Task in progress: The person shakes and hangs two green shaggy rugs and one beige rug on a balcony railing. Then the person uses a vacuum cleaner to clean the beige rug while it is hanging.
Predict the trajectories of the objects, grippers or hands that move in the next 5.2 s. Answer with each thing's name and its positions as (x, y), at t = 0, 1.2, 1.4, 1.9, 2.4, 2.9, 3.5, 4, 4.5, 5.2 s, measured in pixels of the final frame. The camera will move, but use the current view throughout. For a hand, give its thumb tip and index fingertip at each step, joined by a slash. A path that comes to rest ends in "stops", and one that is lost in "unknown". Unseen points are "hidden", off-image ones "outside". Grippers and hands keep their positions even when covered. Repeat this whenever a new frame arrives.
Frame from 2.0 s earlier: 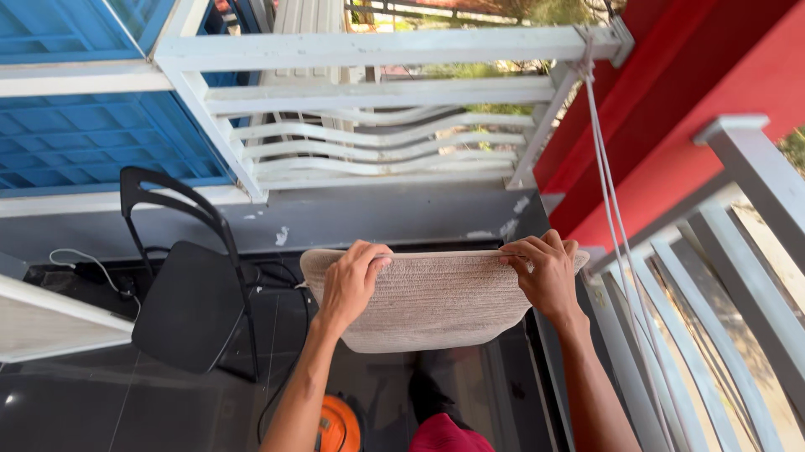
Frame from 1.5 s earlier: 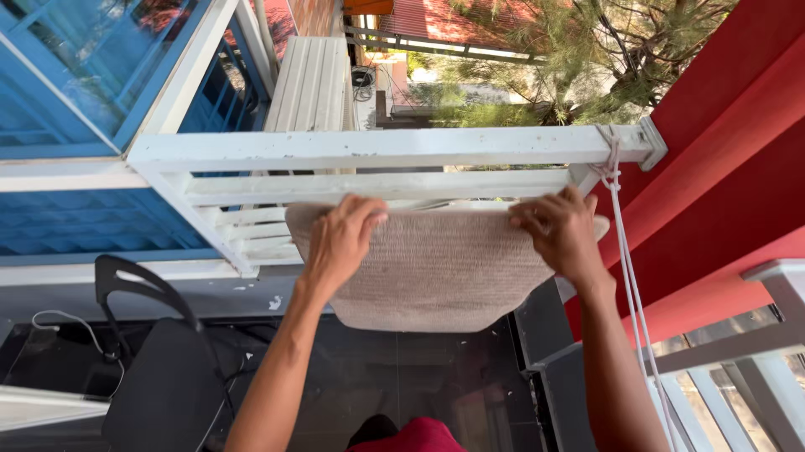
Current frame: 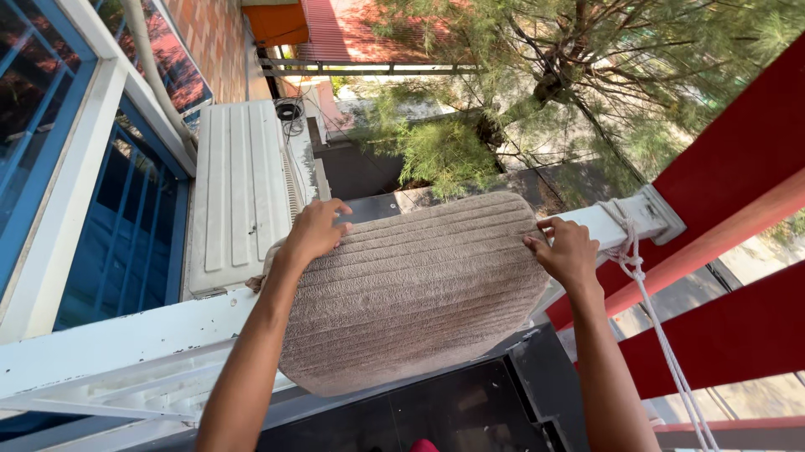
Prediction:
beige ribbed rug: (409, 289) (429, 268) (429, 268) (397, 252) (387, 290) (387, 294) (393, 284) (394, 292) (393, 290) (390, 282)
left hand: (350, 228)/(346, 213) (303, 283)/(281, 283) (302, 282)/(282, 285) (245, 230)/(219, 232) (263, 246)/(249, 243) (301, 306)/(290, 288) (273, 325)/(253, 334) (261, 267)/(247, 271) (321, 267)/(311, 253) (308, 285)/(308, 270)
right hand: (524, 240)/(540, 228) (569, 268)/(569, 267) (567, 271)/(571, 268) (563, 204)/(570, 206) (503, 202)/(510, 208) (519, 247)/(532, 233) (536, 267)/(543, 267) (543, 215)/(551, 219) (485, 233)/(490, 220) (500, 236)/(505, 223)

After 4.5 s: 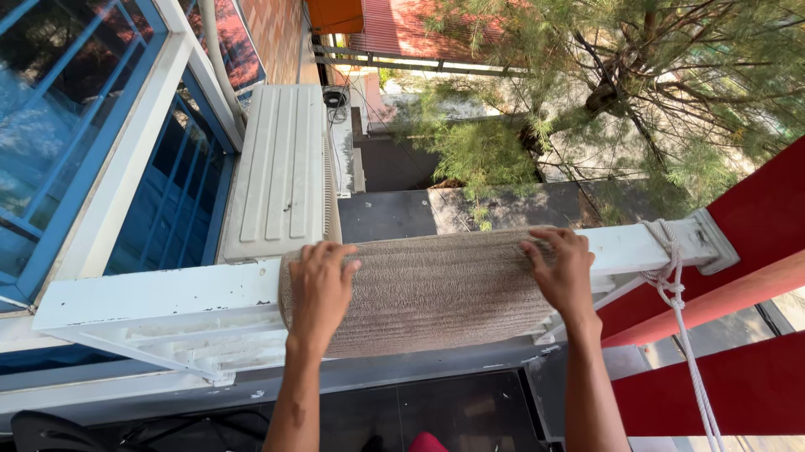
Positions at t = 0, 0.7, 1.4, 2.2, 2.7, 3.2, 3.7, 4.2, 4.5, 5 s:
beige ribbed rug: (430, 291) (429, 283) (433, 280) (413, 276) (389, 288) (403, 321) stops
left hand: (358, 262)/(350, 247) (345, 278)/(345, 264) (341, 271)/(338, 264) (373, 282)/(362, 272) (359, 321)/(358, 298) (369, 384)/(367, 373) (432, 428)/(507, 413) outside outside outside
right hand: (524, 245)/(530, 232) (539, 249)/(545, 237) (550, 239)/(571, 224) (502, 275)/(504, 262) (430, 314)/(445, 283) (390, 385)/(410, 345) outside/(530, 412) outside outside outside

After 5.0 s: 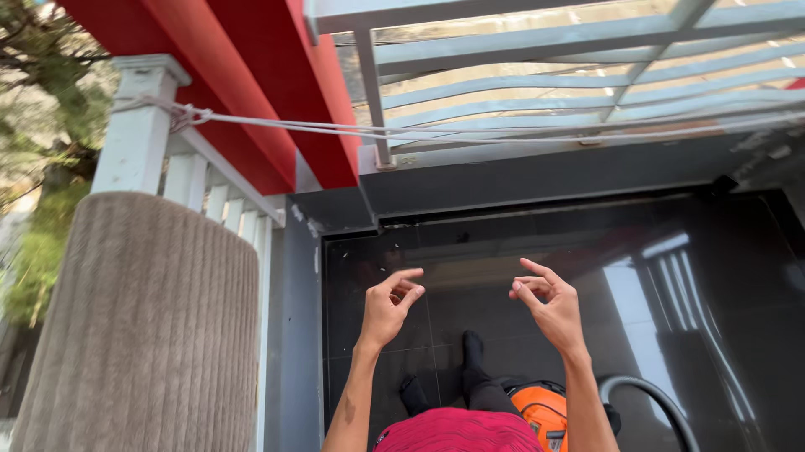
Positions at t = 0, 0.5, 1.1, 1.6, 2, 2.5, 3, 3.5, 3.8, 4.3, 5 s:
vacuum hose with black nozzle wand: hidden (585, 430) (585, 430) (585, 430) (585, 430) (585, 430) (561, 419) (559, 418) (558, 416) (603, 416) (573, 389)
left hand: (425, 287)/(422, 280) (518, 311)/(515, 314) (616, 349)/(600, 366) (603, 346)/(620, 332) (626, 369)/(635, 356) (600, 422)/(595, 405) (530, 417)/(523, 404) (526, 418)/(518, 408) (528, 417)/(520, 407) (557, 418)/(552, 410) (593, 409)/(583, 385)
right hand: (516, 285)/(523, 260) (617, 354)/(629, 334) (701, 414)/(712, 394) (690, 425)/(707, 406) (720, 435)/(729, 411) (674, 431)/(666, 408) (576, 432)/(559, 411) (578, 428)/(559, 411) (578, 427)/(560, 407) (601, 423)/(592, 415) (553, 392)/(545, 381)

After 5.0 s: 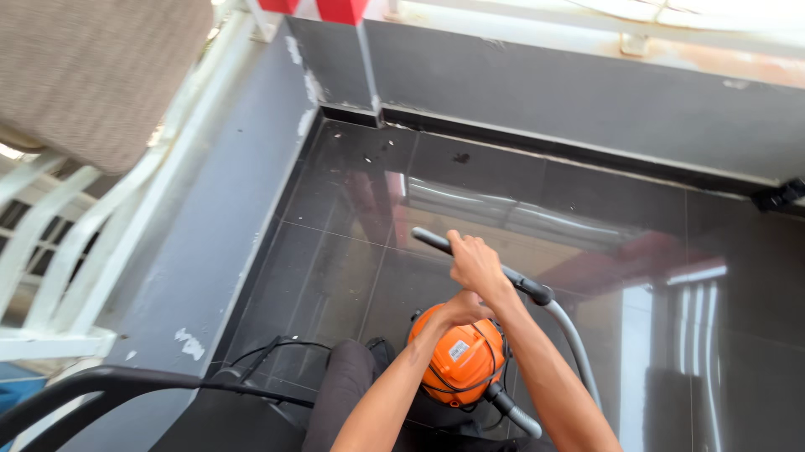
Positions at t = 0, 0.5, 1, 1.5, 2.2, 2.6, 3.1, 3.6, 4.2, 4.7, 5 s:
vacuum hose with black nozzle wand: (484, 262) (348, 194) (254, 138) (122, 75) outside outside outside outside outside outside outside
left hand: (501, 306)/(503, 281) (389, 213)/(395, 209) (232, 133)/(254, 121) (111, 78)/(165, 63) (257, 8)/outside (247, 18)/outside (253, 55)/(244, 38) (222, 55)/(219, 53) (212, 15)/outside (312, 34)/(302, 36) (276, 66)/(262, 64)
right hand: (461, 259)/(458, 244) (353, 232)/(359, 167) (337, 170)/(343, 148) (239, 119)/(245, 85) outside outside outside outside outside outside outside

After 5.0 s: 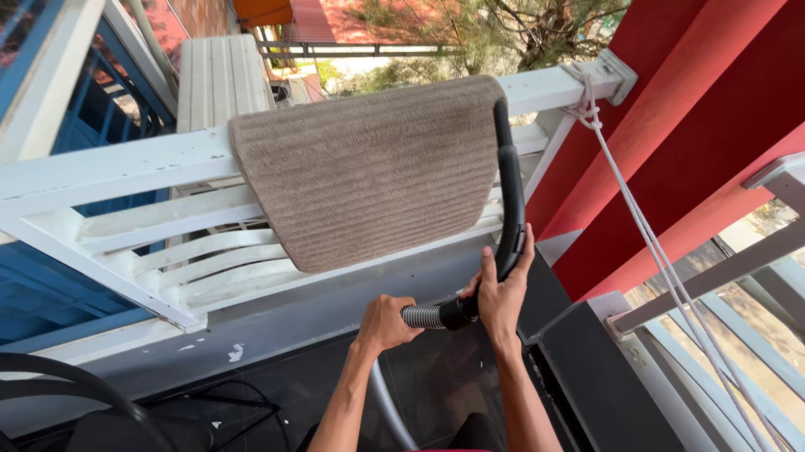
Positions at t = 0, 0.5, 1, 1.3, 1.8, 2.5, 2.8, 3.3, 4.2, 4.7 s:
vacuum hose with black nozzle wand: (513, 211) (575, 183) (457, 259) (477, 227) (462, 221) (434, 242) (420, 238) (417, 246) (431, 255) (475, 255)
left hand: (420, 321)/(414, 311) (384, 329)/(381, 319) (361, 321)/(365, 310) (361, 317)/(358, 306) (351, 319)/(348, 304) (341, 323)/(338, 309) (335, 326)/(335, 311) (330, 326)/(332, 312) (340, 326)/(346, 312) (365, 326)/(367, 310)
right hand: (485, 247)/(529, 221) (525, 230)/(586, 203) (442, 301)/(481, 267) (459, 275)/(504, 245) (446, 272)/(484, 239) (423, 285)/(456, 248) (410, 288)/(440, 251) (408, 297)/(437, 259) (422, 300)/(454, 260) (461, 288)/(496, 249)

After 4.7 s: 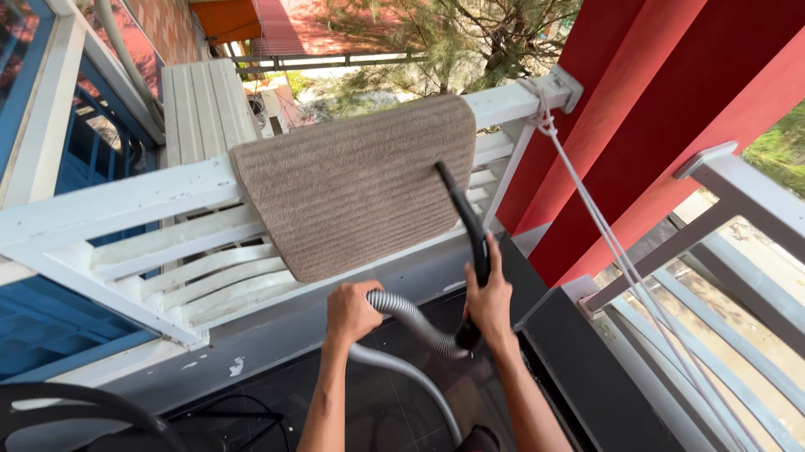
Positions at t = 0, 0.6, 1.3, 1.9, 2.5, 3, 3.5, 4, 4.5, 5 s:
vacuum hose with black nozzle wand: (475, 236) (486, 240) (507, 212) (512, 214) (507, 220) (504, 221) (493, 218) (487, 219) (480, 231) (474, 241)
left hand: (382, 307)/(384, 293) (392, 306)/(398, 292) (397, 294)/(399, 284) (392, 294)/(394, 283) (389, 296)/(391, 287) (384, 302)/(386, 292) (380, 304)/(380, 295) (375, 306)/(373, 294) (371, 315)/(372, 305) (367, 320)/(369, 308)
right hand: (466, 265)/(493, 229) (478, 273)/(505, 240) (493, 254)/(525, 222) (497, 254)/(530, 224) (495, 261)/(527, 230) (491, 264)/(524, 233) (481, 262)/(512, 231) (474, 262)/(506, 230) (470, 277)/(500, 245) (464, 283)/(493, 251)

